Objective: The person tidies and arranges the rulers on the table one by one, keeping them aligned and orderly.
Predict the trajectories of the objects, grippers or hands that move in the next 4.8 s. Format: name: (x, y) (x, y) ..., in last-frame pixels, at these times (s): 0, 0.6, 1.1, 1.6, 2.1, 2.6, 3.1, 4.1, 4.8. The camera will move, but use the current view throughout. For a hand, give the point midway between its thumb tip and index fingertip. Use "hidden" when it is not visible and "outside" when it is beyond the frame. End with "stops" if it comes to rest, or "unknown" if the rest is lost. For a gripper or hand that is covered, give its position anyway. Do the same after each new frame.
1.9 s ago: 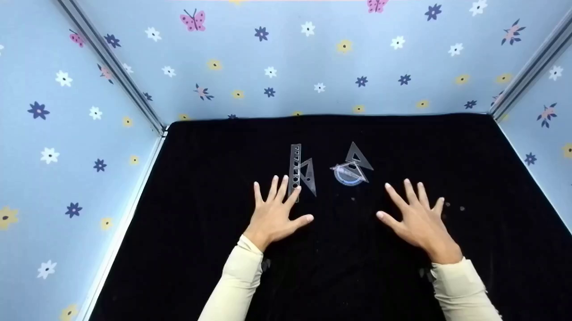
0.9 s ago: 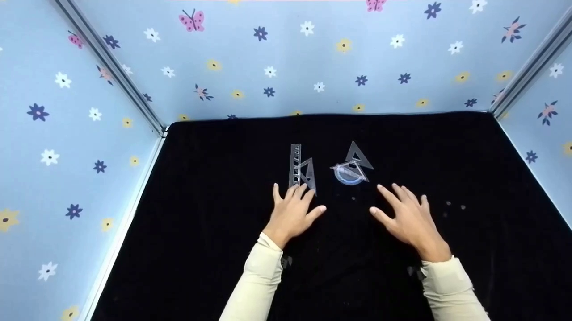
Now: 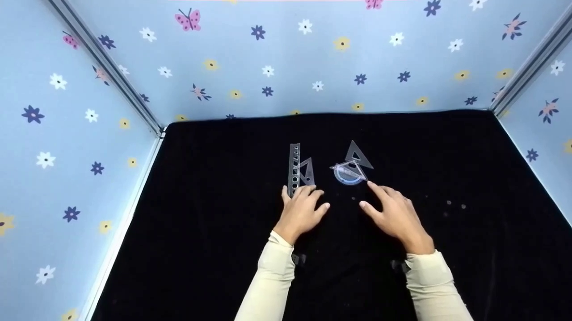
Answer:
left hand: (319, 194) (319, 193) (318, 193) (315, 192) (301, 186) (292, 187) (289, 191) stops
right hand: (359, 187) (357, 188) (353, 184) (340, 181) (327, 177) (317, 173) (305, 167) (300, 152) (298, 150)

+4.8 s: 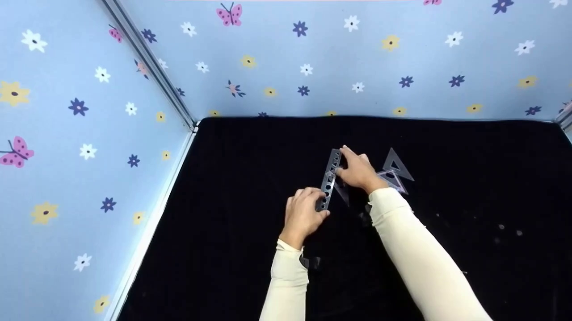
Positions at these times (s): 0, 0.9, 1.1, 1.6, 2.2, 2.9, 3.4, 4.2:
clear straight stencil ruler: (329, 179) (331, 180) (332, 180) (332, 181) (331, 180) (331, 179) (332, 182) (337, 192)
left hand: (320, 199) (320, 198) (319, 198) (314, 203) (312, 201) (309, 197) (312, 203) (325, 218)
right hand: (332, 154) (334, 151) (335, 152) (338, 151) (341, 152) (344, 149) (348, 151) (344, 154)

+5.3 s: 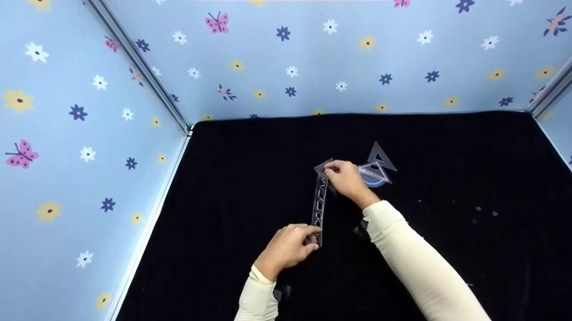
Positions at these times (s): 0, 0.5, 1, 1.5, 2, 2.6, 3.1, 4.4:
clear straight stencil ruler: (319, 207) (311, 209) (308, 211) stops
left hand: (314, 233) (306, 238) (303, 240) (301, 240) stops
right hand: (319, 165) (312, 170) (308, 173) (308, 174) stops

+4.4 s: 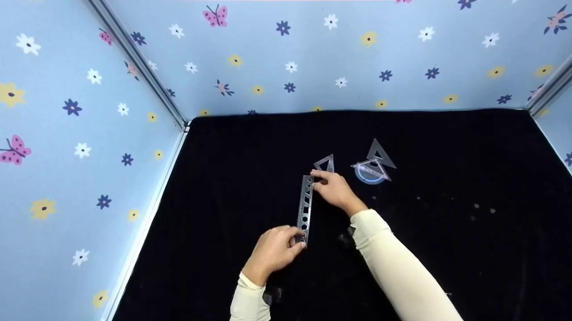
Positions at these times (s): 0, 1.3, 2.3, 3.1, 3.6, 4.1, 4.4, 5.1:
clear narrow set square with round hole: (327, 168) (327, 168) (327, 168) (327, 168) (327, 168) (327, 168) (327, 168) (339, 170)
left hand: (298, 236) (299, 227) (305, 195) (315, 183) (316, 176) (317, 166) (317, 163) (317, 162)
right hand: (305, 174) (317, 170) (335, 167) (343, 178) (343, 182) (339, 187) stops

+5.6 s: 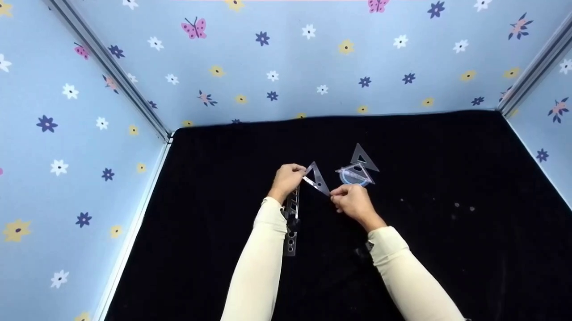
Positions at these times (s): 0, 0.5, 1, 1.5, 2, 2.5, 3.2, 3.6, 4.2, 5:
left hand: (298, 166) (297, 166) (297, 167) (297, 167) (296, 167) (296, 166) (297, 165) (297, 168) (293, 177) (292, 185)

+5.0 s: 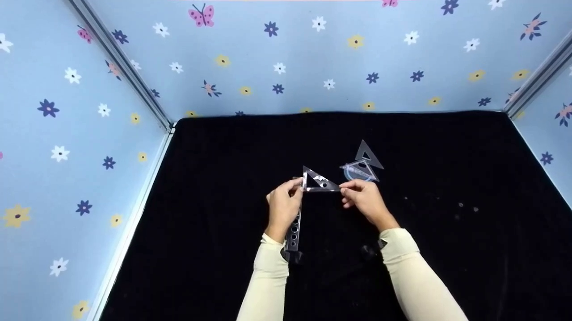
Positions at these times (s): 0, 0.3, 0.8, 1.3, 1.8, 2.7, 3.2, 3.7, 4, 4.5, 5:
clear narrow set square with round hole: (317, 182) (317, 183) (322, 185) (329, 189) (325, 200) (326, 211) (326, 215) (326, 222) (328, 226) (327, 231) (327, 233)
left hand: (296, 179) (296, 179) (300, 179) (306, 184) (299, 192) (301, 203) (301, 208) (302, 216) (303, 223) (303, 231) (301, 233)
right hand: (335, 185) (334, 185) (340, 185) (349, 191) (346, 201) (345, 214) (346, 219) (345, 226) (344, 228) (344, 234) (344, 234)

